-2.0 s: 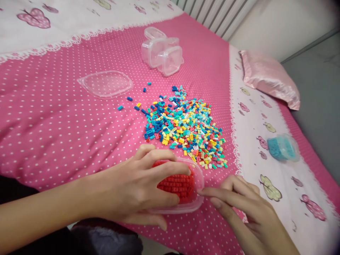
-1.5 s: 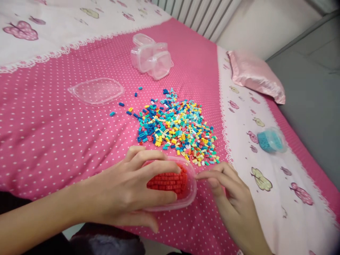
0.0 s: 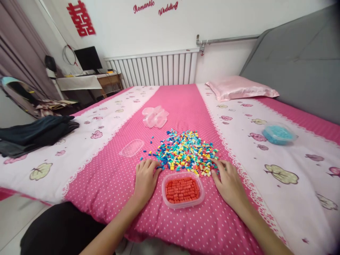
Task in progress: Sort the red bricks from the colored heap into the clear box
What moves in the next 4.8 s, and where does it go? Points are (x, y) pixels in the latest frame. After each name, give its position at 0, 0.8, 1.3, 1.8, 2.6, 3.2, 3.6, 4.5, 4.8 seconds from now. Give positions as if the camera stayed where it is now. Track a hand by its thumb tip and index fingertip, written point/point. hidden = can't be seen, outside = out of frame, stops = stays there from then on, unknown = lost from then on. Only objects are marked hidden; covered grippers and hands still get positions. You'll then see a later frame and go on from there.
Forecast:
small red brick: hidden hidden hidden hidden hidden hidden (202, 165) (179, 178) (173, 181)
left hand: (161, 168)/(160, 167) (170, 168)/(171, 164) (157, 170)/(158, 170) (166, 166)/(169, 167) (177, 170)/(176, 168) (178, 169)/(177, 167) (178, 169)/(177, 167) (166, 205)/(165, 177) (168, 212)/(168, 179)
right hand: (213, 169)/(210, 160) (214, 169)/(211, 160) (214, 169)/(211, 160) (214, 169)/(211, 160) (215, 168)/(209, 159) (214, 166)/(208, 161) (205, 165)/(202, 165) (184, 176)/(178, 177) (178, 179)/(172, 182)

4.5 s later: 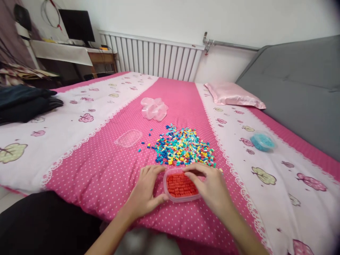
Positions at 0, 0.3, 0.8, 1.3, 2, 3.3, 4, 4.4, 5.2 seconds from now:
small red brick: (183, 172) (174, 175) (174, 176) hidden hidden hidden hidden hidden hidden
left hand: (169, 198)/(167, 171) (172, 205)/(170, 173) (174, 207)/(171, 174) (174, 207)/(171, 175) (168, 192)/(170, 168) stops
right hand: (188, 171)/(182, 172) (180, 173)/(174, 176) (178, 173)/(173, 178) (181, 173)/(175, 177) (205, 163)/(201, 160) (206, 166)/(207, 170) (219, 164)/(214, 163) (215, 164)/(210, 162) (208, 165)/(206, 164)

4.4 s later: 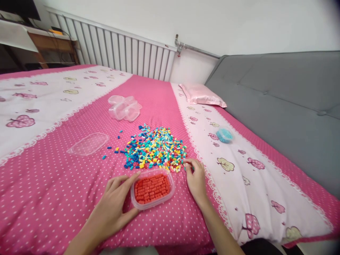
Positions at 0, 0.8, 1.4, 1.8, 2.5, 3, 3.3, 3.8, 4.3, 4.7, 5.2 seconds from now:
small red brick: hidden (179, 165) (182, 165) (155, 179) (151, 180) (151, 180) (151, 180) (151, 179) (152, 180) (152, 179) hidden
left hand: (138, 201)/(139, 175) (138, 202)/(139, 174) (137, 203)/(140, 176) (140, 208)/(140, 178) (142, 208)/(141, 179) (142, 208)/(141, 178) (142, 208)/(141, 178) (141, 208)/(141, 179) (141, 208)/(141, 179) (141, 208)/(140, 179) (142, 212)/(139, 177)
right hand: (187, 163)/(183, 162) (181, 165)/(180, 165) (182, 163)/(182, 160) (159, 177)/(155, 179) (155, 177)/(151, 178) (155, 177)/(154, 179) (154, 177)/(154, 179) (155, 177)/(154, 179) (155, 177)/(155, 179) (156, 177)/(155, 180) (188, 164)/(185, 165)

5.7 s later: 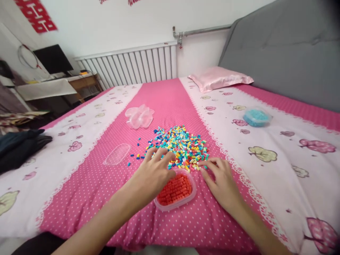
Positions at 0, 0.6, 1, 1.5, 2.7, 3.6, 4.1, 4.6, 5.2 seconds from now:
right hand: (202, 168)/(198, 166) (224, 159)/(217, 153) (221, 160)/(215, 154) (221, 161)/(214, 154) stops

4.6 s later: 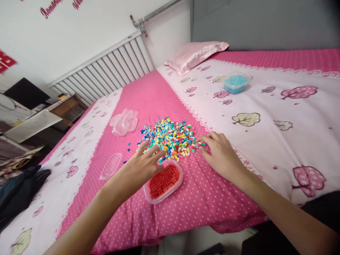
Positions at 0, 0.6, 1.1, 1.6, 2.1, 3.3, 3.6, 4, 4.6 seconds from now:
small red brick: hidden hidden hidden hidden hidden (186, 148) (184, 152) (157, 184) (159, 185)
left hand: (158, 171)/(159, 171) (157, 171)/(155, 173) (156, 170)/(158, 171) (155, 171)/(159, 171) (157, 168)/(160, 168) (133, 187)/(133, 180) (133, 188)/(137, 183) (150, 186)/(153, 185) (151, 186)/(156, 183)
right hand: (202, 145)/(196, 142) (203, 145)/(196, 141) (203, 145)/(196, 142) (203, 145)/(196, 142) (203, 145)/(196, 141) (189, 148)/(184, 146) (185, 152)/(183, 152) (160, 184)/(156, 184) (160, 179)/(162, 179)

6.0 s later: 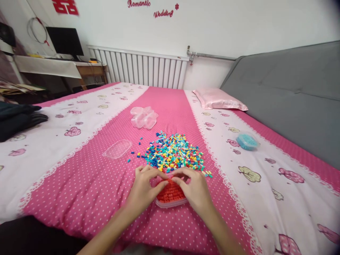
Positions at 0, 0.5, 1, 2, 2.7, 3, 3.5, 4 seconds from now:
small red brick: (169, 178) (171, 180) (173, 182) (173, 183) (173, 182) (171, 183) (173, 186) (172, 183)
left hand: (166, 181)/(167, 180) (168, 181)/(168, 181) (169, 183)/(170, 185) (172, 183)/(171, 183) (172, 182)/(172, 182) (171, 181)/(170, 183) (171, 185)/(172, 187) (170, 182)/(169, 183)
right hand: (174, 177)/(170, 177) (174, 179)/(172, 182) (180, 181)/(177, 188) (179, 181)/(178, 189) (178, 180)/(177, 190) (177, 181)/(176, 192) (178, 183)/(175, 196) (177, 182)/(181, 187)

